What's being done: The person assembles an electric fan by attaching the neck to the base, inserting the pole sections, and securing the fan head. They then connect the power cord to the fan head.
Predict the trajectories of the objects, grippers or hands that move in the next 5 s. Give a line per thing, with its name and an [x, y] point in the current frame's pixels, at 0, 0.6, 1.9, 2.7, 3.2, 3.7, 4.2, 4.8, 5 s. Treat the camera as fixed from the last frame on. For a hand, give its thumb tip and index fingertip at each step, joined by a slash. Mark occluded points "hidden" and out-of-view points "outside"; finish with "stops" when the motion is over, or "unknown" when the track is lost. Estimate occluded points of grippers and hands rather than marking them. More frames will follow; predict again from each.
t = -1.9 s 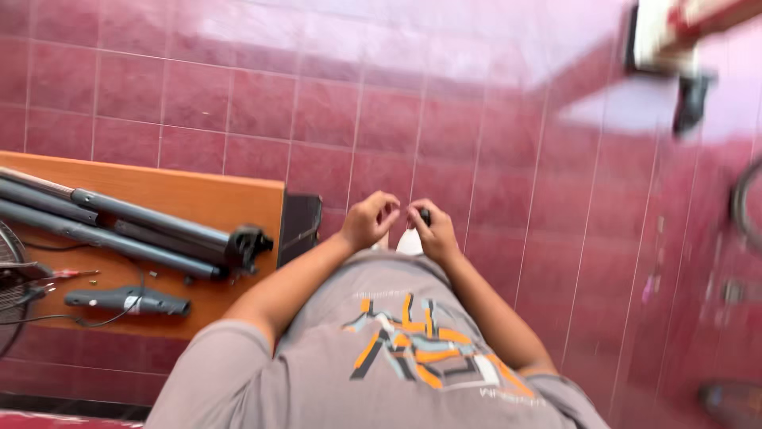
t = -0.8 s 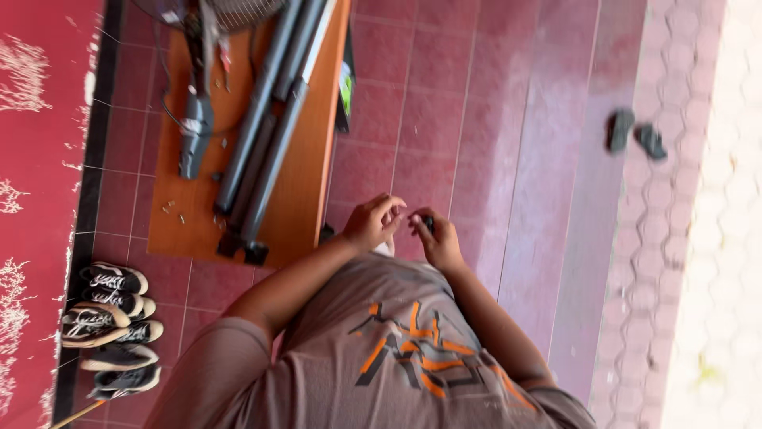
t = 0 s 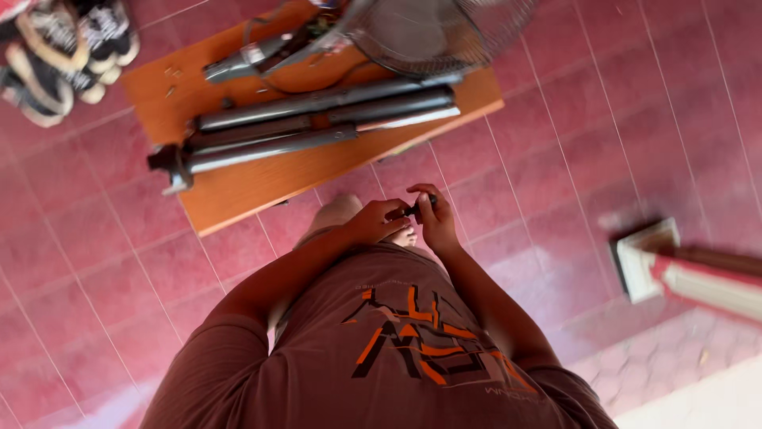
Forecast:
black-handled screwdriver: [416, 209] [372, 120] [369, 129] [373, 143] [379, 151] [385, 153] [398, 138] [403, 141] [396, 148]
bundle of grey fan poles: [312, 125] [312, 125] [310, 128] [320, 149] [324, 159] [324, 157] [323, 152] stops
left hand: [405, 224]/[406, 216] [356, 140]/[347, 116] [308, 160]/[284, 100] [316, 175]/[289, 124] [323, 184]/[290, 130] [326, 182]/[288, 134] [323, 178]/[286, 130] [320, 180]/[282, 136] [318, 179]/[277, 138]
right hand: [422, 195]/[411, 194] [371, 110]/[366, 119] [373, 139]/[354, 75] [381, 156]/[361, 96] [385, 164]/[359, 105] [398, 155]/[368, 125] [413, 139]/[403, 126] [411, 141]/[403, 130] [398, 149]/[390, 142]

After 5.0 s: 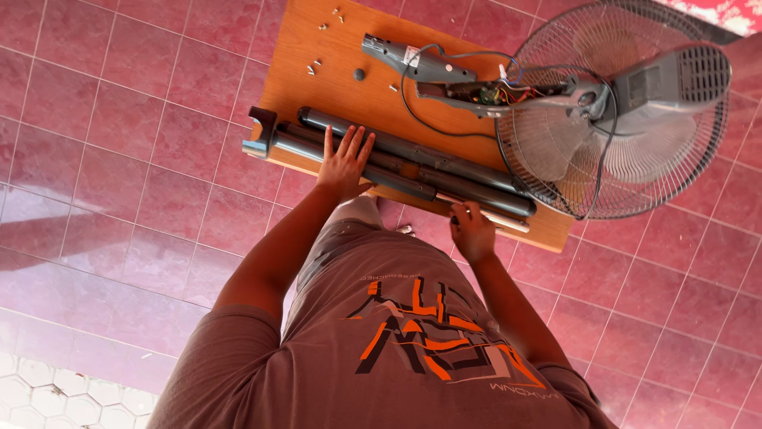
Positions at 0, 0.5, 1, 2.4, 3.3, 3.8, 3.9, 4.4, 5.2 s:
black-handled screwdriver: [454, 217] [361, 106] [357, 54] outside [369, 57] [364, 50] [361, 49] [353, 40] [346, 7]
left hand: [374, 187]/[372, 132] [355, 125]/[350, 93] [320, 41]/[322, 14] [330, 42]/[333, 22] [295, 69]/[293, 52] [312, 82]/[314, 77] [313, 82]/[312, 76] [333, 58]/[336, 49] [375, 72]/[380, 44]
right hand: [453, 218]/[454, 209] [390, 143]/[392, 131] [387, 109]/[388, 98] [340, 38]/[339, 30] [388, 132]/[395, 128] [385, 115]/[388, 112] [382, 115]/[388, 109] [376, 111]/[375, 95] [383, 72]/[391, 54]

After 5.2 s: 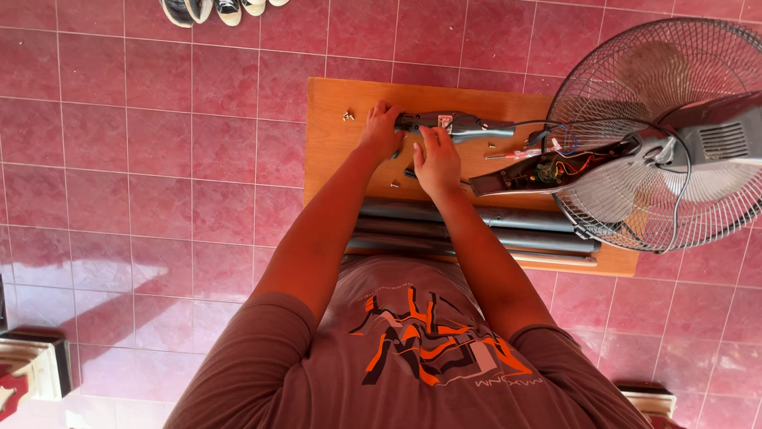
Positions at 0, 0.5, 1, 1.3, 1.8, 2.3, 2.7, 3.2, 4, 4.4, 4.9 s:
black-handled screwdriver: [411, 173] [414, 197] stops
grey plastic fan neck housing: [454, 124] [459, 127] [426, 119] [400, 138] [399, 165] [402, 164] [384, 167] [405, 181] [413, 168] [381, 164] [392, 181]
left hand: [402, 136]/[402, 108] [415, 137]/[417, 111] [380, 137]/[382, 113] [352, 158]/[352, 133] [354, 172]/[356, 149] [360, 170]/[361, 150] [339, 173]/[341, 150] [363, 178]/[372, 155] [382, 158]/[388, 141] [345, 161]/[347, 145] [362, 170]/[366, 160]
right hand: [416, 146]/[422, 128] [437, 186]/[446, 170] [437, 201]/[442, 185] [426, 186]/[430, 158] [413, 165]/[402, 144] [420, 174]/[406, 157] [413, 168]/[399, 149] [435, 183]/[424, 164] [437, 180]/[433, 157] [439, 174]/[451, 146] [433, 195]/[427, 173]

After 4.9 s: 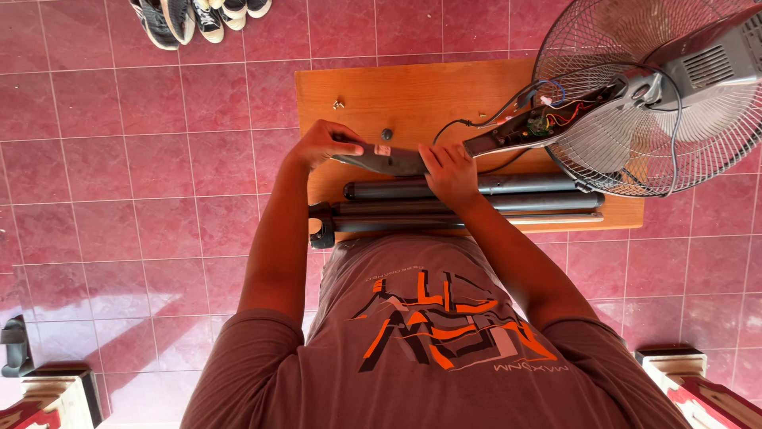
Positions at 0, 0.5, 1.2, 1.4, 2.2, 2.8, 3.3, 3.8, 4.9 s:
grey plastic fan neck housing: [388, 158] [415, 144] [421, 136] [419, 138] [420, 135] [416, 113] [415, 94] [434, 139] [474, 188]
left hand: [358, 153]/[361, 145] [381, 107]/[393, 116] [374, 113]/[403, 109] [376, 106]/[404, 107] [382, 105]/[400, 108] [409, 125]/[418, 124] [407, 135]/[414, 136] [379, 128]/[387, 135] [428, 105]/[423, 105]
right hand: [431, 169]/[421, 147] [449, 158]/[452, 150] [446, 157]/[454, 175] [444, 158]/[448, 170] [444, 156]/[450, 167] [439, 148]/[436, 153] [427, 134]/[416, 137] [453, 173]/[444, 177] [510, 205]/[509, 200]

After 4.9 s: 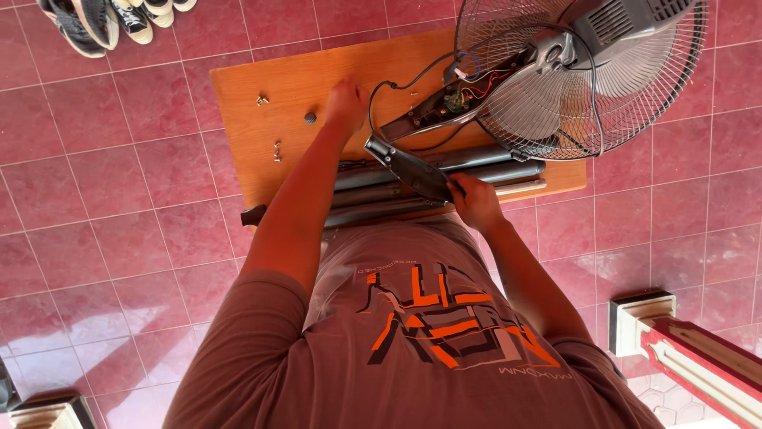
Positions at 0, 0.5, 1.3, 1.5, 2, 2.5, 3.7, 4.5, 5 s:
grey plastic fan neck housing: [413, 170] [364, 152] [362, 148] stops
left hand: [361, 88]/[356, 88] [315, 103]/[316, 113] [337, 118]/[337, 120] [336, 119]/[337, 122] [346, 150]/[348, 155] [356, 165]/[359, 175] [354, 106]/[354, 94] [336, 96]/[344, 81] [305, 144]/[310, 121]
right hand: [449, 183]/[449, 178] [387, 162]/[393, 141] [391, 159]/[383, 135] [390, 158]/[381, 133] [394, 189]/[398, 165] [412, 168]/[410, 161] [355, 107]/[358, 104] [361, 98]/[355, 92] [361, 166]/[358, 132]

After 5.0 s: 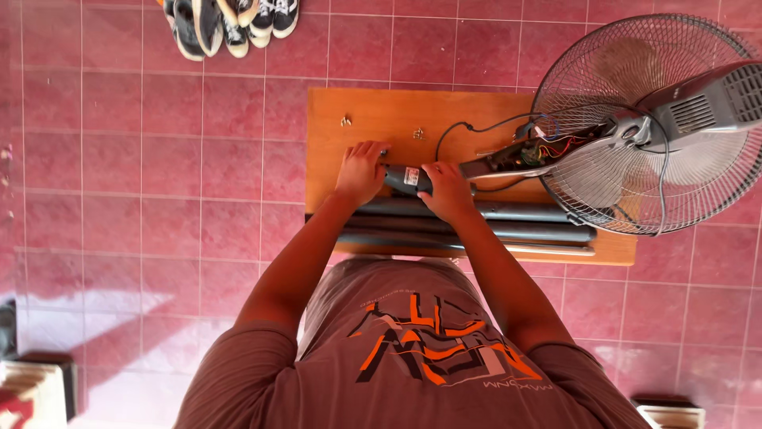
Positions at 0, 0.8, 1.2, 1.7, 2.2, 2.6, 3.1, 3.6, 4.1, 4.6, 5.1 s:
grey plastic fan neck housing: [423, 180] [426, 173] [435, 170] [430, 169] stops
left hand: [378, 166]/[388, 147] [375, 198]/[373, 185] [384, 197]/[380, 187] [381, 204]/[378, 194] [398, 227]/[395, 209] [403, 229]/[394, 213] [419, 245]/[415, 217] [473, 226]/[473, 224] [578, 185]/[585, 159] [564, 145]/[563, 126] [581, 147]/[577, 108]
right hand: [420, 197]/[426, 166] [427, 192]/[429, 162] [436, 188]/[435, 157] [430, 183]/[434, 154] [458, 204]/[460, 187] [442, 208]/[437, 197] [448, 211]/[448, 197] [508, 224]/[514, 213] [618, 230]/[624, 221] [705, 201]/[734, 194] [693, 206]/[694, 189]

